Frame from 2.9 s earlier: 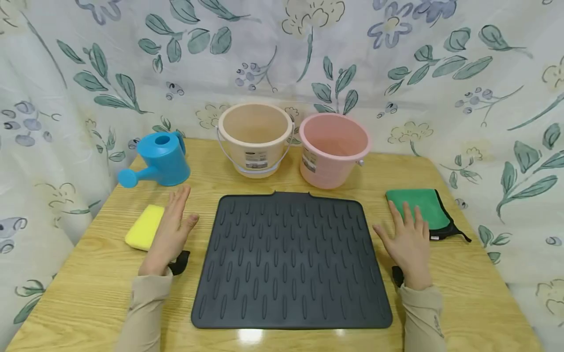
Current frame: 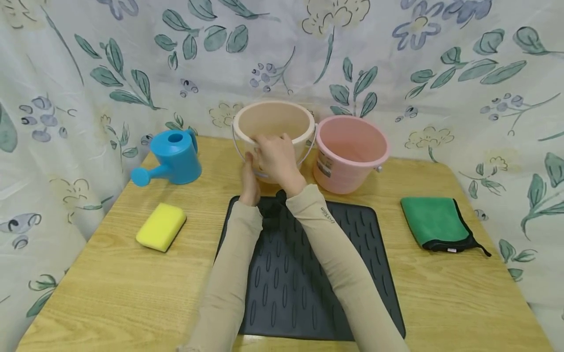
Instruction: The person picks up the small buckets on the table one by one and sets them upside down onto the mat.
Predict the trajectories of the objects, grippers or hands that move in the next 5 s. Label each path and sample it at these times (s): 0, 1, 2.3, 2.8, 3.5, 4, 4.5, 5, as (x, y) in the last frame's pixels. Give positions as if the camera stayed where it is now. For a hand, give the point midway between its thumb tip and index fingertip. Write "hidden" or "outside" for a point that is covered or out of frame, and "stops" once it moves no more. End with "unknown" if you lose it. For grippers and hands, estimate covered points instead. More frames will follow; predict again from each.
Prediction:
beige plastic bucket: (273, 140) (279, 136) (265, 133) (254, 143) (260, 185) (263, 200) (266, 208) (265, 212)
left hand: (247, 149) (242, 148) (245, 142) (260, 163) (281, 204) (289, 221) (291, 226) (288, 229)
right hand: (249, 142) (259, 139) (310, 134) (298, 163) (291, 211) (288, 228) (288, 237) (287, 242)

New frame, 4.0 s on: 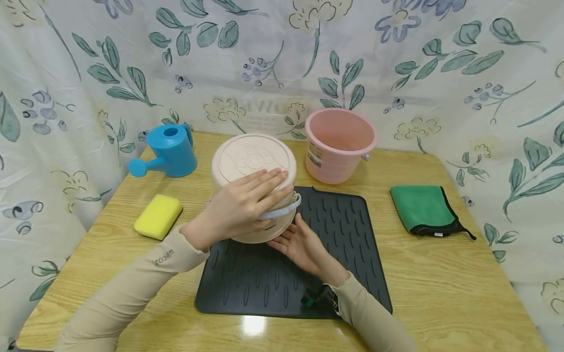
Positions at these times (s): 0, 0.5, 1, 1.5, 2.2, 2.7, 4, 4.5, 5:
beige plastic bucket: (254, 187) (257, 195) (256, 200) (255, 205) (254, 206) stops
left hand: (277, 203) (279, 209) (277, 212) (271, 217) (263, 217) (258, 220) (282, 226) (322, 210) (311, 175)
right hand: (279, 215) (279, 224) (279, 228) (277, 234) (276, 237) (275, 243) (311, 232) (329, 216) (349, 188)

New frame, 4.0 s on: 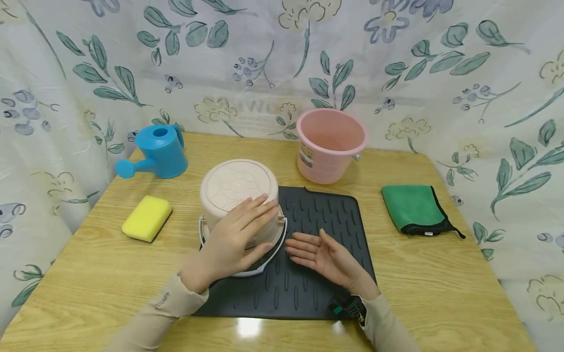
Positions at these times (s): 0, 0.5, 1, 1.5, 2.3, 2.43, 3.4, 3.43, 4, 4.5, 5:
pink plastic bucket: (330, 146) (330, 146) (330, 146) (330, 146) (330, 144) (329, 143) (334, 137) (336, 137) (343, 146) (351, 154) (345, 175)
left hand: (270, 227) (311, 210) (301, 175) (298, 165) (300, 156) (299, 154) (300, 155) (300, 155) (306, 140) (354, 149) (371, 190)
right hand: (301, 232) (319, 216) (340, 188) (357, 159) (324, 148) (320, 148) (319, 144) (321, 144) (369, 138) (389, 156) (377, 180)

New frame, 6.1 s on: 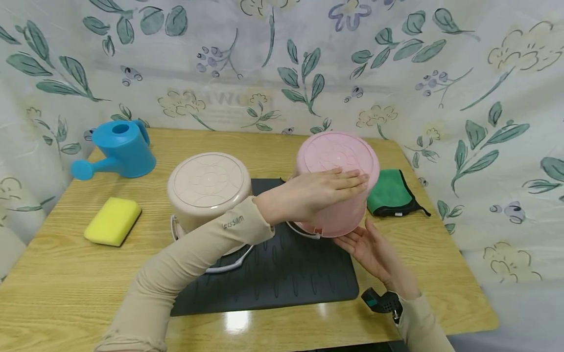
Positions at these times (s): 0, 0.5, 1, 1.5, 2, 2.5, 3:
pink plastic bucket: (333, 184) (318, 172) (311, 170) (315, 181) (317, 191) (311, 198) (310, 199)
left hand: (339, 208) (336, 181) (329, 184) (330, 194) (322, 198) (312, 204) (307, 215)
right hand: (349, 217) (327, 210) (318, 205) (320, 216) (319, 229) (312, 241) (317, 248)

